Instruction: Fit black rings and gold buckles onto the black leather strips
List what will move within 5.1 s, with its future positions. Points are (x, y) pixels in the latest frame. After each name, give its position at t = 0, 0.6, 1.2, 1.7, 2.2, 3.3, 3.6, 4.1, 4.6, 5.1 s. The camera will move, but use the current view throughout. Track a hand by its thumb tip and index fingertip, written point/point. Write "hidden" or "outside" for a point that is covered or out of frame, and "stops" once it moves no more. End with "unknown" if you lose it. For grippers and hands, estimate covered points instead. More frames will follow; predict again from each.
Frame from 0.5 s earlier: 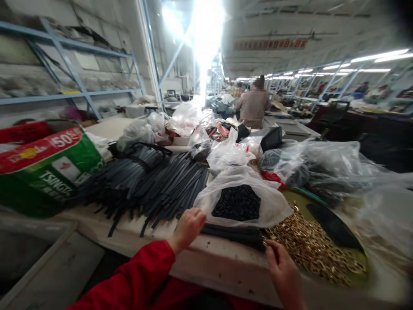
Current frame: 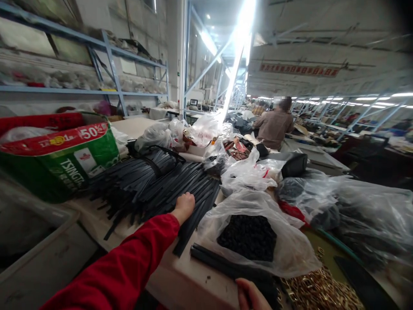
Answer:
black leather strip: (192, 198) (216, 240) (216, 299) (205, 287) (196, 281) (217, 273) (220, 275) (220, 290) (228, 298) (237, 292)
small black ring: hidden hidden hidden hidden hidden (240, 270) (238, 271) (228, 290) (236, 299) (237, 291)
left hand: (195, 202)/(192, 200) (202, 244)/(207, 260) (207, 308)/outside (227, 270)/(227, 280) (216, 263)/(224, 258) (226, 274)/(223, 284) (222, 277)/(219, 288) (225, 293)/(217, 309) (232, 300)/outside (242, 302)/outside

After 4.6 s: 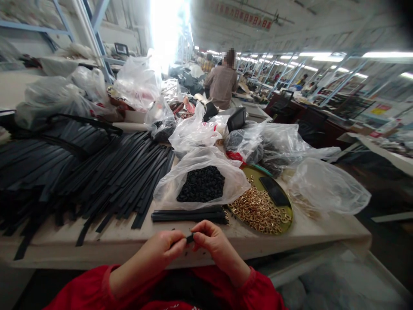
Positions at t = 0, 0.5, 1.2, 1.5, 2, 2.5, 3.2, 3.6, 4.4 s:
black leather strip: (184, 241) (192, 233) (185, 246) (184, 248) (188, 237) (179, 222) (163, 248) (171, 243) (174, 243)
gold buckle: hidden hidden hidden hidden (241, 198) (192, 222) (185, 235) (182, 235) (185, 239)
left hand: (187, 241)/(183, 255) (196, 238)/(193, 248) (186, 246)/(189, 247) (188, 248)/(189, 254) (192, 237)/(192, 243) (190, 222)/(191, 226) (184, 241)/(190, 245) (181, 243)/(184, 245) (183, 242)/(183, 249)
right hand: (192, 236)/(194, 235) (194, 233)/(196, 230) (240, 205)/(241, 205) (236, 203)/(239, 199) (240, 201)/(242, 203) (191, 223)/(193, 223) (187, 236)/(188, 233) (186, 234)/(188, 235) (187, 235)/(189, 239)

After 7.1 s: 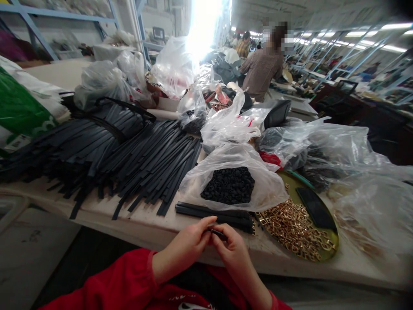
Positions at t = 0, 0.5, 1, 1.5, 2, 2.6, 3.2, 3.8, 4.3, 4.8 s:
black leather strip: (206, 230) (197, 227) (211, 208) (211, 210) (204, 231) (204, 248) (207, 239) (204, 247) (206, 268) (206, 276)
gold buckle: (212, 230) hidden hidden hidden hidden hidden (222, 243) (225, 254) (228, 265) (227, 271)
small black ring: hidden hidden (231, 198) (221, 208) (215, 229) (215, 246) (215, 242) (213, 249) (212, 269) (211, 276)
left hand: (210, 234)/(218, 221) (209, 224)/(209, 231) (216, 208)/(215, 214) (215, 210)/(213, 216) (206, 231)/(206, 238) (211, 249)/(211, 256) (207, 242)/(212, 234) (212, 251)/(212, 249) (213, 276)/(216, 268) (216, 282)/(213, 278)
right hand: (211, 236)/(207, 234) (239, 198)/(237, 198) (235, 199)/(234, 196) (227, 210)/(225, 202) (218, 231)/(215, 219) (217, 246)/(213, 239) (225, 245)/(216, 243) (217, 248)/(222, 252) (217, 265)/(220, 263) (214, 274)/(216, 274)

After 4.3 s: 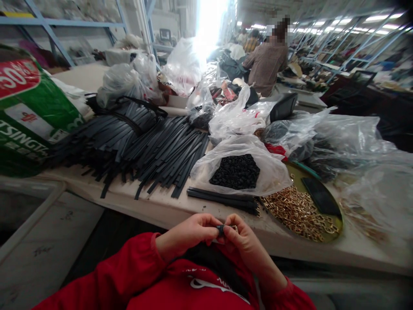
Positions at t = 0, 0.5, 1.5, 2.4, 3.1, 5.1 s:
black leather strip: (216, 230) (216, 236) (219, 230) (226, 232) (225, 195) hidden
small black ring: (221, 231) (220, 236) (222, 231) (230, 232) hidden hidden
left hand: (222, 235)/(224, 232) (224, 238)/(222, 239) (222, 229)/(224, 228) (230, 237)/(227, 245) (229, 195)/(229, 196) (194, 186)/(194, 186)
right hand: (225, 226)/(228, 227) (223, 235)/(225, 237) (227, 232)/(225, 233) (233, 237)/(227, 229) (251, 221)/(246, 216) unknown

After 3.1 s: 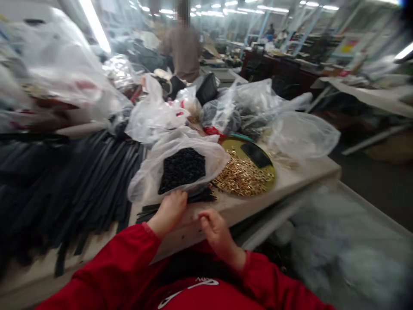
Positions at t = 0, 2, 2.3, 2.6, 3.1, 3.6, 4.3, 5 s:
black leather strip: hidden hidden (108, 182) (102, 182) (109, 252) (138, 254) (163, 238) (147, 225)
left hand: (180, 201)/(183, 201) (134, 216)/(136, 215) (117, 180)/(113, 181) (105, 180)/(107, 181) (135, 237)/(134, 237) (153, 246)/(150, 244) (165, 236)/(173, 243) (153, 209)/(163, 203)

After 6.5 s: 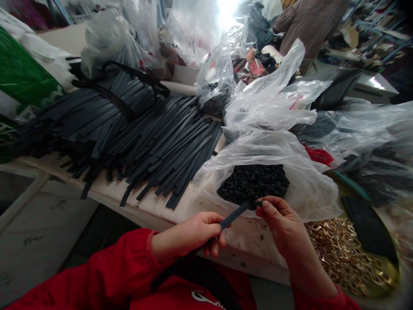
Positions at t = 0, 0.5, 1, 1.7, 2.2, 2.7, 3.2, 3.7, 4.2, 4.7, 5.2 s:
black leather strip: (206, 238) (210, 238) (211, 240) (219, 238) (217, 258) (218, 272) (226, 269) (228, 248) (233, 267) (227, 287) (228, 259)
small black ring: (259, 203) (257, 205) (253, 205) (252, 225) (238, 248) (233, 269) (235, 269) hidden hidden hidden hidden
left hand: (221, 234)/(232, 229) (223, 225)/(232, 226) (223, 226)/(233, 228) (226, 239)/(227, 249) (225, 258)/(222, 264) (228, 270)/(224, 282) (231, 273)/(224, 284) (238, 255)/(239, 242) (240, 268)/(234, 278) (235, 293)/(229, 302) (240, 265)/(235, 272)
right hand: (264, 202)/(263, 200) (260, 205)/(262, 204) (256, 205)/(258, 210) (255, 223)/(249, 215) (246, 253)/(245, 250) (237, 279)/(238, 264) (237, 279)/(238, 272) (254, 253)/(254, 236) (295, 221)/(294, 215) (296, 227)/(296, 224) (297, 232)/(294, 233)

